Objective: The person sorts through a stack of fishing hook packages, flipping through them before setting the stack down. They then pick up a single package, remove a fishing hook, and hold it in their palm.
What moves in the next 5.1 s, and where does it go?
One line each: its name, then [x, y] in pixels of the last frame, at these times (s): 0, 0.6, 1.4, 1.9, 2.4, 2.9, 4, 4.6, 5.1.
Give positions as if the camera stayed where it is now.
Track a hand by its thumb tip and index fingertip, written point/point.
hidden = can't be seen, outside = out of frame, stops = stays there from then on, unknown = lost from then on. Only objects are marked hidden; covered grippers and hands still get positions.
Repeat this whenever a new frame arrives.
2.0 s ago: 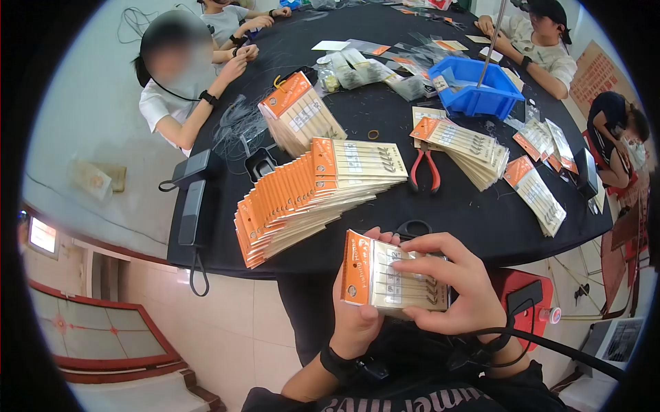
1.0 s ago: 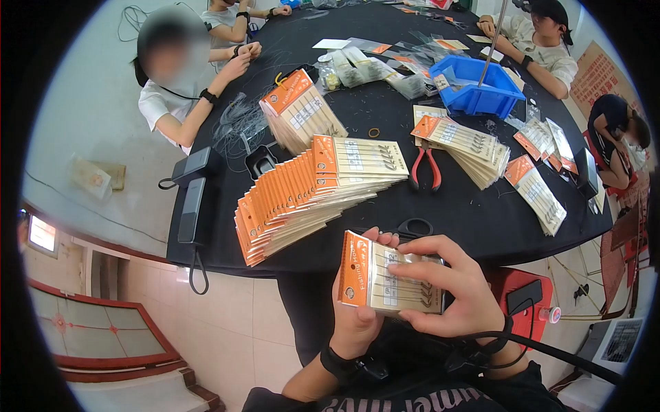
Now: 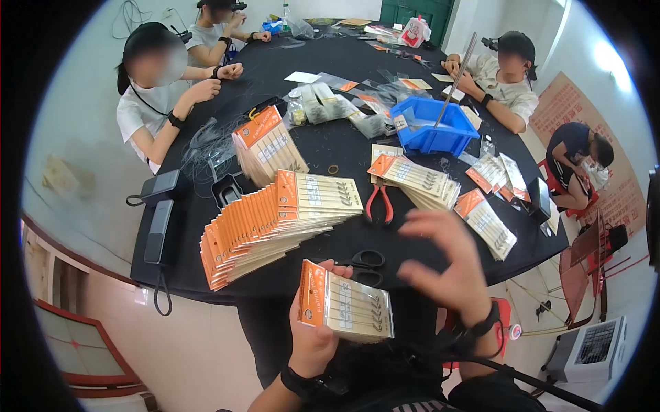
stack of fishing hook packages: [344, 306] [307, 320] [307, 310] [307, 302] [318, 301] [319, 297] [315, 298] [317, 301] [286, 319]
orange-topped fishing hook package: [410, 175] [401, 173] [411, 175] [420, 171] [316, 281] [317, 292] [313, 295] [314, 299] [285, 319]
left hand: [322, 336]/[328, 262] [254, 359]/[299, 269] [247, 354]/[300, 266] [248, 344]/[296, 261] [296, 327]/[301, 255] [271, 338]/[291, 249] [277, 342]/[298, 255] [285, 348]/[304, 258] [215, 357]/[261, 276]
right hand: [406, 273]/[411, 231] [420, 196]/[425, 171] [434, 195]/[433, 168] [448, 188]/[452, 161] [364, 322]/[354, 276] [366, 332]/[352, 294] [352, 337]/[348, 275] [348, 339]/[343, 270] [392, 336]/[378, 259]

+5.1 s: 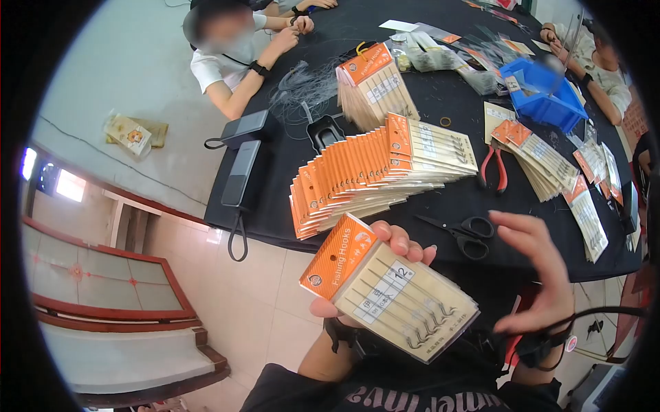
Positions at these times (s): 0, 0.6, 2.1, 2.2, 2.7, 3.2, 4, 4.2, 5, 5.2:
stack of fishing hook packages: [390, 288] [408, 285] [428, 263] [427, 263] [427, 263] [425, 265] [403, 280] [400, 284] [406, 297] [422, 274]
orange-topped fishing hook package: [390, 288] [408, 285] hidden hidden hidden hidden hidden hidden hidden hidden
orange-topped fishing hook package: [542, 156] [542, 151] [428, 261] [427, 261] [427, 261] [425, 263] [403, 280] [400, 284] [406, 297] [422, 274]
left hand: [290, 321]/[370, 233] [327, 329]/[400, 227] [393, 318]/[403, 206] [393, 317]/[403, 207] [394, 315]/[406, 208] [383, 318]/[405, 207] [325, 318]/[399, 213] [315, 318]/[403, 218] [361, 316]/[408, 245] [370, 310]/[414, 221]
right hand: [493, 326]/[503, 233] [542, 180]/[553, 160] [445, 306]/[452, 253] [444, 307]/[451, 255] [442, 308]/[451, 255] [440, 310]/[447, 257] [542, 195]/[547, 161] [565, 237]/[557, 203] [541, 172]/[544, 140] [557, 177]/[565, 143]

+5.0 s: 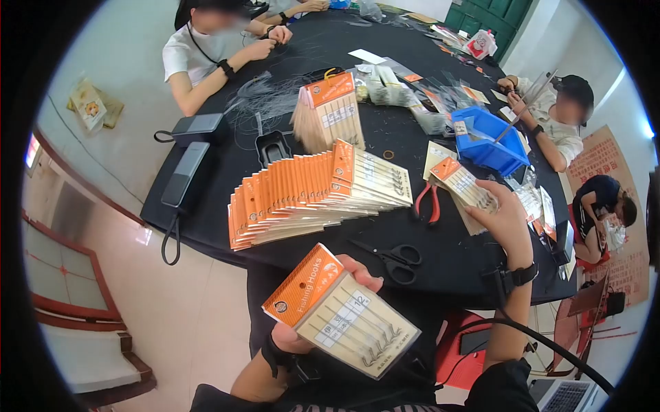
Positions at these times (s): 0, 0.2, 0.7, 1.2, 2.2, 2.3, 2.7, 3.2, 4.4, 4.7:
stack of fishing hook packages: [342, 311] [357, 291] [366, 279] [364, 277] [357, 279] [352, 279] [336, 301] [345, 301] [365, 283] [362, 283]
orange-topped fishing hook package: [342, 311] [357, 291] hidden hidden hidden hidden hidden hidden hidden hidden
orange-topped fishing hook package: [465, 184] [477, 186] [370, 269] [364, 274] [356, 277] [351, 277] [335, 301] [344, 300] hidden hidden
orange-topped fishing hook package: hidden hidden [465, 192] [465, 192] [465, 192] [465, 192] [465, 192] [467, 191] [362, 280] [359, 280]
left hand: [300, 327]/[345, 264] [309, 322]/[351, 242] [329, 308]/[348, 228] [324, 323]/[346, 224] [322, 326]/[347, 228] [315, 326]/[346, 229] [243, 322]/[338, 243] [260, 327]/[356, 242] [322, 328]/[341, 232] [318, 328]/[341, 231]
right hand: [474, 209]/[482, 182] [489, 214]/[502, 185] [407, 317]/[394, 267] [401, 323]/[388, 276] [395, 331]/[382, 281] [396, 335]/[385, 280] [479, 218]/[492, 188] [480, 218]/[488, 196] [409, 333]/[397, 288] [405, 335]/[394, 291]

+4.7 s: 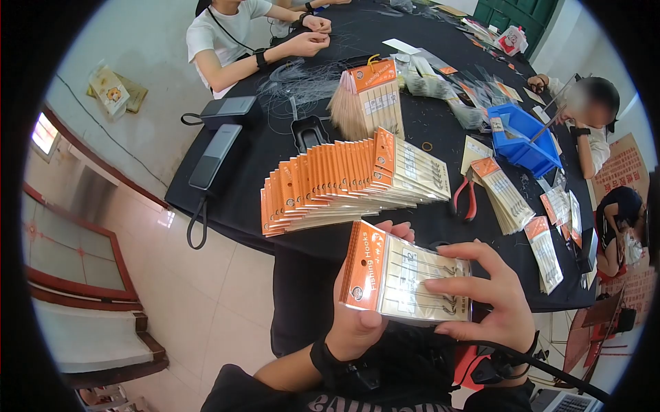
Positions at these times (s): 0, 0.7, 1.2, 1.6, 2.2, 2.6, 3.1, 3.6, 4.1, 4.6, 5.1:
stack of fishing hook packages: [404, 277] [406, 281] [400, 279] [409, 286] [411, 281] [408, 282] [406, 282] [406, 282] [412, 283] [409, 288] [409, 292]
orange-topped fishing hook package: [503, 191] [506, 189] [512, 181] [425, 268] [417, 280] [413, 281] [409, 281] [410, 283] [417, 283] [417, 288] [414, 295]
left hand: [363, 325]/[382, 222] [364, 328]/[381, 226] [352, 324]/[377, 222] [374, 321]/[382, 239] [382, 330]/[388, 228] [377, 332]/[385, 229] [379, 332]/[385, 229] [377, 335]/[389, 228] [399, 334]/[393, 232] [361, 325]/[391, 230] [367, 335]/[394, 231]
right hand: [441, 333]/[435, 288] [513, 212]/[527, 184] [525, 207]/[542, 183] [454, 313]/[457, 265] [443, 326]/[441, 288] [441, 325]/[438, 288] [439, 326]/[434, 289] [441, 325]/[434, 290] [449, 327]/[445, 287] [505, 213]/[518, 190] [528, 234]/[537, 200]

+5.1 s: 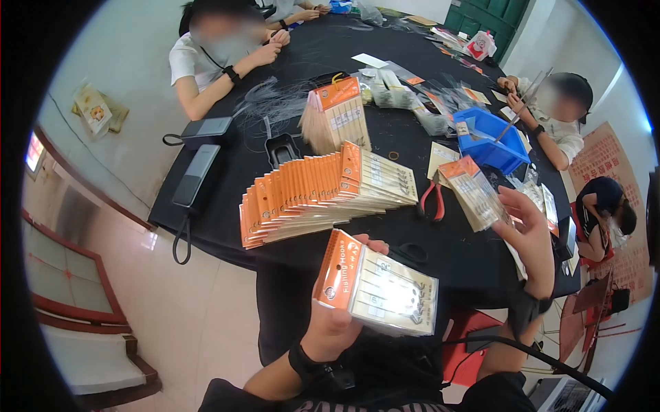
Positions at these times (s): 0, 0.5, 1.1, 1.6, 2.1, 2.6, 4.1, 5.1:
stack of fishing hook packages: [376, 286] [384, 283] [379, 285] [379, 286] [371, 294] [359, 318] [379, 271] [376, 275]
orange-topped fishing hook package: [473, 192] [384, 279] [377, 282] [376, 283] [366, 293] [354, 318] hidden hidden
orange-topped fishing hook package: hidden [462, 193] [462, 193] [462, 193] [462, 193] [462, 193] [378, 265] [375, 270]
left hand: [337, 324]/[361, 234] [358, 322]/[358, 237] [351, 323]/[359, 235] [353, 326]/[359, 236] [330, 323]/[371, 242] [287, 321]/[366, 263] [348, 310]/[360, 225] [351, 315]/[361, 231]
right hand: [495, 227]/[502, 194] [419, 332]/[409, 289] [413, 331]/[399, 293] [412, 332]/[397, 295] [418, 347]/[404, 286] [483, 209]/[492, 187] [420, 316]/[406, 278] [418, 320]/[403, 284]

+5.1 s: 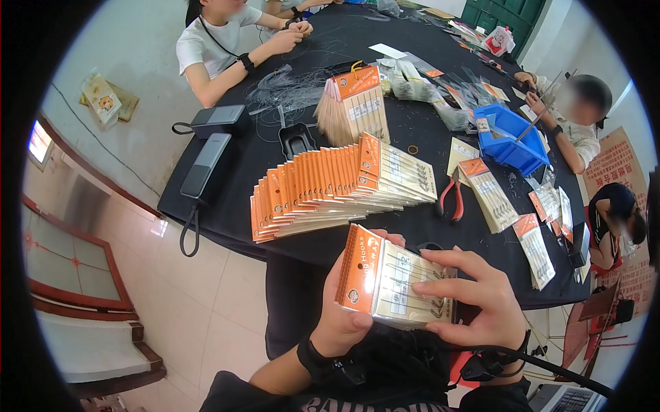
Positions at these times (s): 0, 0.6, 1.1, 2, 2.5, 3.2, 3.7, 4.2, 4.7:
stack of fishing hook packages: [394, 279] [393, 280] [396, 283] [395, 286] [399, 281] [399, 282] [393, 284] [353, 277] [357, 290]
orange-topped fishing hook package: [489, 192] [489, 192] [489, 192] [434, 243] [401, 275] [401, 278] [394, 281] [353, 275] [357, 288]
left hand: [367, 324]/[379, 230] [369, 325]/[377, 231] [358, 330]/[377, 232] [366, 317]/[378, 234] [375, 322]/[374, 230] [374, 328]/[377, 231] [358, 328]/[373, 230] [307, 318]/[329, 223] [313, 324]/[339, 235]
right hand: [433, 327]/[421, 289] [432, 326]/[420, 289] [497, 213]/[511, 188] [467, 296]/[459, 248] [437, 316]/[420, 284] [436, 320]/[418, 288] [495, 208]/[501, 187] [473, 192]/[469, 179] [414, 153]/[414, 147]

